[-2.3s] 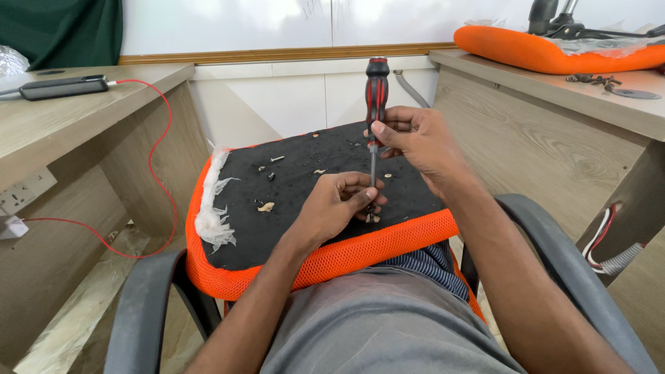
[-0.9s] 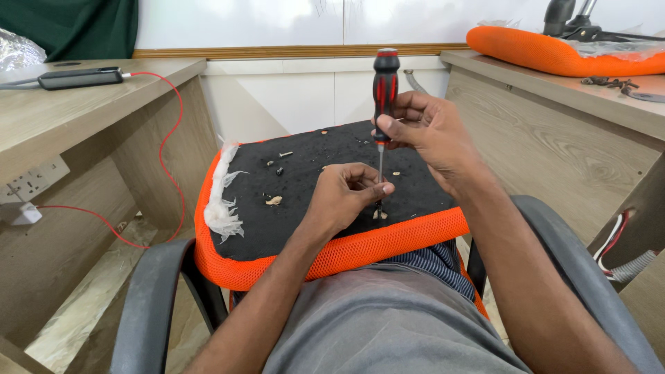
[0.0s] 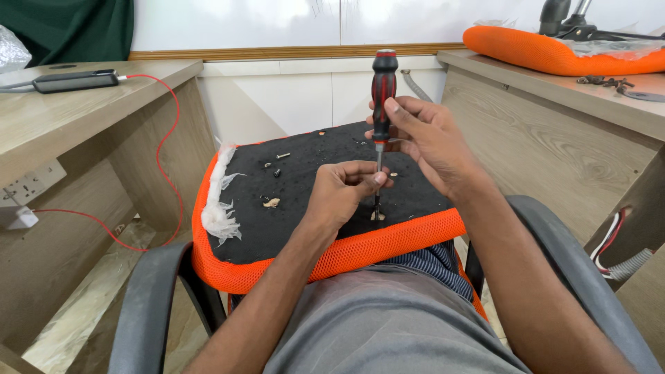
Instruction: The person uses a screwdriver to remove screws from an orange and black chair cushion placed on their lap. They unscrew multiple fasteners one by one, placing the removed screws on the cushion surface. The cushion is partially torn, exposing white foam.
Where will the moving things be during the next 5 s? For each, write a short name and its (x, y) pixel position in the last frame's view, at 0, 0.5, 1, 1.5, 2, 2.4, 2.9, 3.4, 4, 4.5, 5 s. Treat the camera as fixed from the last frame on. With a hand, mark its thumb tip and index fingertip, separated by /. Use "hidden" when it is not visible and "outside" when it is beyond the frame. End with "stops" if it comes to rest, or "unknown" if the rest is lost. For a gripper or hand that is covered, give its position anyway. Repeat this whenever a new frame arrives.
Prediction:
red and black screwdriver: (381, 125) (384, 124) (389, 123) (391, 122) (382, 123) (376, 123) stops
right hand: (388, 106)/(373, 109) (385, 108)/(371, 105) (374, 118)/(372, 108) (377, 114)/(368, 103) (377, 120)/(371, 107) (372, 121)/(365, 110) (371, 124)/(363, 112) (372, 122)/(364, 112) (365, 124)/(353, 118) (365, 128)/(363, 123) (373, 121)/(361, 124)

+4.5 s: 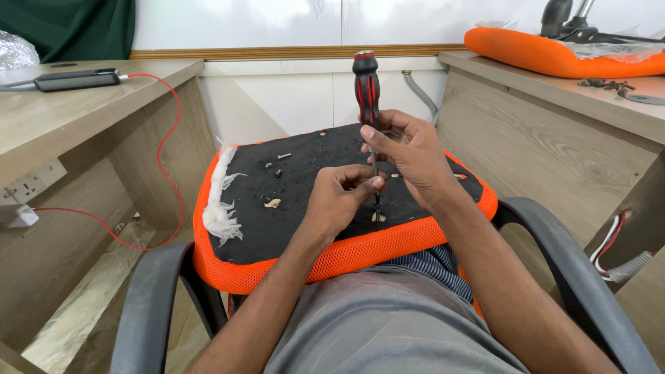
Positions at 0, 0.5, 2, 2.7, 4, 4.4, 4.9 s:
red and black screwdriver: (371, 125) (371, 126) (370, 141) (375, 139) (371, 126) (387, 125) (388, 124)
small dark screw: (378, 210) (378, 210) (375, 223) (375, 219) (375, 207) stops
left hand: (381, 180)/(386, 176) (377, 183)/(388, 177) (374, 193)/(383, 200) (376, 189)/(384, 202) (380, 210)/(381, 200) (379, 213)/(376, 206) (380, 214)/(376, 209)
right hand: (365, 131)/(363, 125) (372, 123)/(360, 126) (375, 133)/(357, 137) (371, 139)/(360, 137) (380, 121)/(363, 122) (396, 119)/(373, 115) (388, 120)/(374, 113)

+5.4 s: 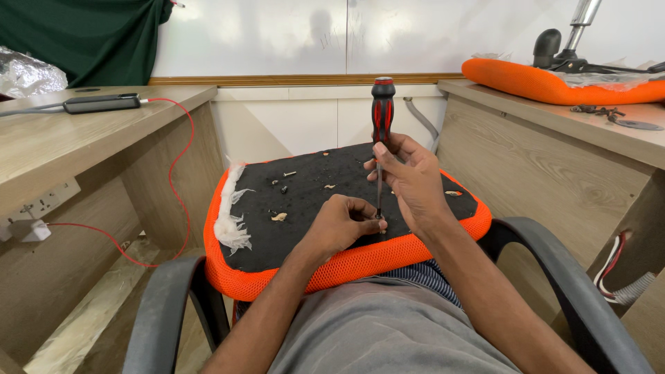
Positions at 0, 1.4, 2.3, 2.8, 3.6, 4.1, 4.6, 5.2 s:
red and black screwdriver: (381, 143) (391, 144) (385, 143) (365, 147) (390, 144) stops
right hand: (383, 143)/(374, 139) (386, 145)/(385, 134) (388, 142)/(375, 142) (375, 146)/(361, 151) (389, 144)/(375, 139) (394, 142)/(380, 138) (389, 144)/(377, 137) (393, 143)/(375, 135)

